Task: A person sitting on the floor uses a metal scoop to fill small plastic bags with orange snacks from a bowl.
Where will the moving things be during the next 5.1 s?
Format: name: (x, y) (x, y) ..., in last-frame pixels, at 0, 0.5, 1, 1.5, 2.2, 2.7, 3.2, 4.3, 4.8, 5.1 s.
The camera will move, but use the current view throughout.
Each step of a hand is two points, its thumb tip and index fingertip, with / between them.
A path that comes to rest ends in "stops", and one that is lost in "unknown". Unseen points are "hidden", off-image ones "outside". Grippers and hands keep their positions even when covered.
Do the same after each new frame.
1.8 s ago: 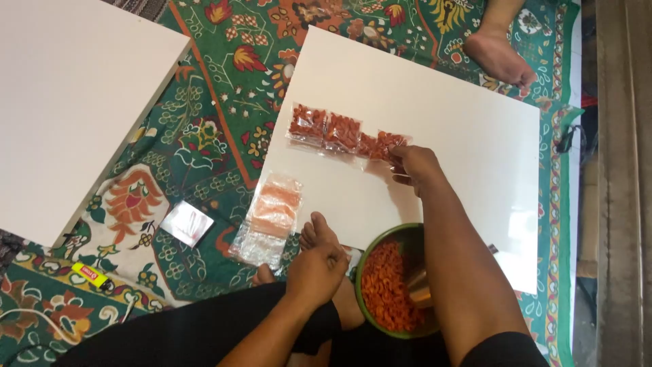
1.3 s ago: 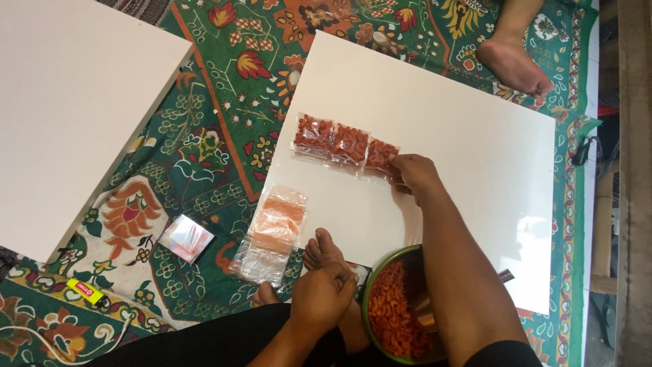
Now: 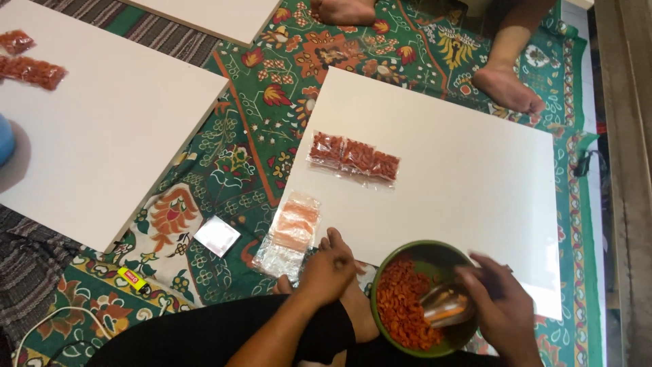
stack of empty plastic bags: (289, 234) (289, 234) (288, 217) (294, 222) (295, 218) (289, 212) (289, 219) (310, 240) stops
small clear plastic bag: hidden hidden hidden hidden hidden hidden (304, 243) (352, 276) (357, 289) (353, 284)
left hand: (352, 266)/(348, 265) (298, 234)/(268, 210) (273, 215)/(257, 210) (269, 221)/(267, 221) (280, 236)/(267, 218) (291, 246)/(292, 246) (297, 247)/(296, 235) (373, 309)/(368, 286) (370, 307)/(369, 292) (351, 290)/(346, 273)
right hand: (468, 281)/(473, 254) (517, 293)/(517, 281) (510, 288)/(508, 276) (501, 292)/(503, 278) (501, 291)/(502, 277) (498, 289)/(503, 277) (495, 289)/(501, 276) (378, 307)/(383, 294) (381, 307)/(375, 303) (377, 305)/(376, 303)

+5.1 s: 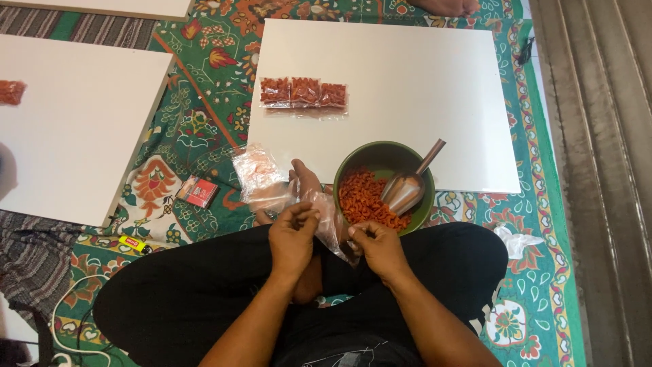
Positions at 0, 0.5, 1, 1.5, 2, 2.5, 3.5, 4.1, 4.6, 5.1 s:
metal scoop: (406, 189) (406, 189) (406, 189) (406, 189) (406, 189) (405, 184) (411, 189) (438, 194) (410, 192) (410, 192)
small clear plastic bag: (322, 216) (312, 209) (331, 218) (333, 222) (337, 230) (99, 119) (341, 227) (365, 238) (369, 233) (379, 245)
small clear plastic bag: (346, 248) (349, 248) (352, 262) (351, 260) (351, 260) (351, 260) (351, 260) (351, 260) (351, 260) hidden
left hand: (317, 218)/(311, 206) (306, 219)/(297, 200) (341, 233)/(344, 221) (335, 237)/(343, 234) (339, 251)/(346, 239) (123, 234)/(117, 213) (329, 236)/(345, 220) (347, 243)/(370, 224) (353, 242)/(372, 223) (364, 253)/(381, 235)
right hand: (350, 231)/(350, 231) (355, 231)/(365, 213) (349, 233)/(351, 238) (353, 246)/(356, 251) (426, 144)/(450, 137) (418, 149)/(432, 149) (440, 166)/(439, 177) (475, 163)/(466, 175) (446, 182)/(481, 170) (390, 242)/(385, 244)

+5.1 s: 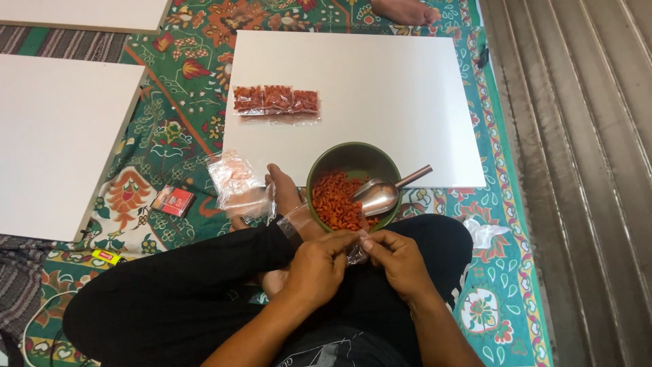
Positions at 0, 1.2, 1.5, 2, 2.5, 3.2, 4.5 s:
small clear plastic bag: (356, 248) (349, 247) (352, 252) (352, 251) (353, 247) (354, 247) (350, 260)
left hand: (341, 256)/(356, 237) (350, 252)/(351, 243) (350, 253)/(351, 244) (349, 251)/(352, 241) (347, 248)/(348, 240) (342, 258)/(351, 251) (337, 259)/(342, 246)
right hand: (367, 245)/(362, 247) (355, 263)/(352, 252) (360, 260)/(358, 257) (356, 261)/(358, 245) (354, 262)/(360, 245) (363, 252)/(370, 243) (392, 206)/(398, 200)

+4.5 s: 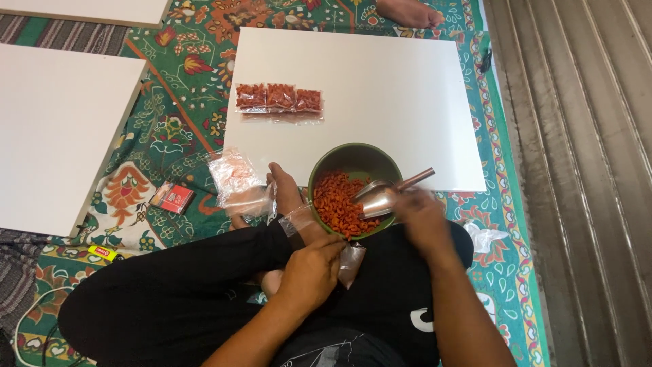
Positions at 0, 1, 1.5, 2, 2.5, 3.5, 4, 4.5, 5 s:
metal scoop: (381, 198) (389, 179) (380, 194) (380, 198) (378, 200) (378, 201) (378, 202) (381, 199) (385, 213)
small clear plastic bag: (349, 260) (287, 206) (319, 231) (331, 244) (334, 247) (338, 254) (339, 258) (327, 246) (335, 248)
left hand: (337, 259)/(342, 246) (277, 221)/(282, 203) (321, 247)/(329, 224) (325, 252)/(335, 233) (328, 252)/(336, 235) (338, 262)/(338, 244) (336, 260)/(337, 248) (323, 247)/(330, 235) (334, 253)/(336, 235)
right hand: (393, 208)/(398, 202) (421, 167)/(415, 173) (411, 173)/(406, 181) (412, 176)/(408, 186) (408, 177)/(404, 186) (405, 176)/(403, 187) (407, 177)/(400, 189) (414, 175)/(407, 185) (430, 183)/(417, 194)

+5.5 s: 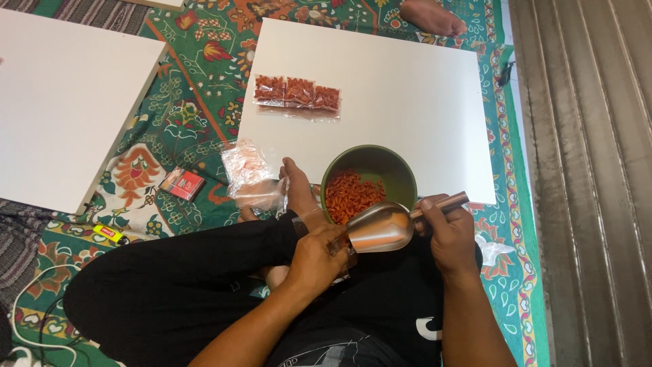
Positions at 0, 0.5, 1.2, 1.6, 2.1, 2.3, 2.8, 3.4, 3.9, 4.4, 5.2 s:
metal scoop: (384, 226) (392, 186) (373, 182) (376, 189) (372, 195) (377, 185) stops
small clear plastic bag: (342, 248) (315, 179) (343, 215) (345, 216) (349, 219) (347, 221) stops
left hand: (347, 251)/(347, 229) (315, 205)/(315, 180) (333, 238)/(334, 212) (332, 240)/(334, 216) (335, 240)/(336, 217) (335, 244)/(337, 221) (342, 251)/(341, 233) (343, 250)/(341, 234) (343, 253)/(341, 236) (343, 254)/(340, 237) (346, 259)/(344, 242)
right hand: (428, 201)/(418, 210) (428, 169)/(423, 176) (402, 165)/(398, 177) (406, 167)/(402, 179) (402, 172)/(400, 184) (409, 166)/(405, 176) stops

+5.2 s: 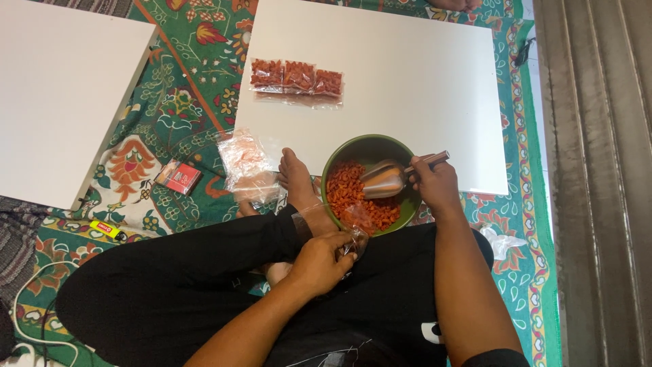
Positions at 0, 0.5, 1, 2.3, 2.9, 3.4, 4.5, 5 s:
metal scoop: (386, 178) (388, 185) (375, 169) (418, 188) (408, 190) (413, 174) (402, 194) (418, 185)
small clear plastic bag: (357, 221) (350, 218) (311, 208) (353, 188) (361, 202) (358, 194) stops
left hand: (354, 258)/(351, 239) (333, 231)/(337, 221) (287, 208)/(301, 198) (353, 214)/(351, 190) (370, 216)/(364, 191) (364, 202)/(361, 181) (362, 199)/(362, 182) (366, 203)/(361, 185)
right hand: (416, 159)/(413, 168) (420, 161)/(417, 170) (398, 163)/(397, 161) (474, 165)/(456, 172) (463, 168)/(451, 172) (464, 160)/(453, 163) (435, 173)/(429, 185) (465, 162)/(452, 171)

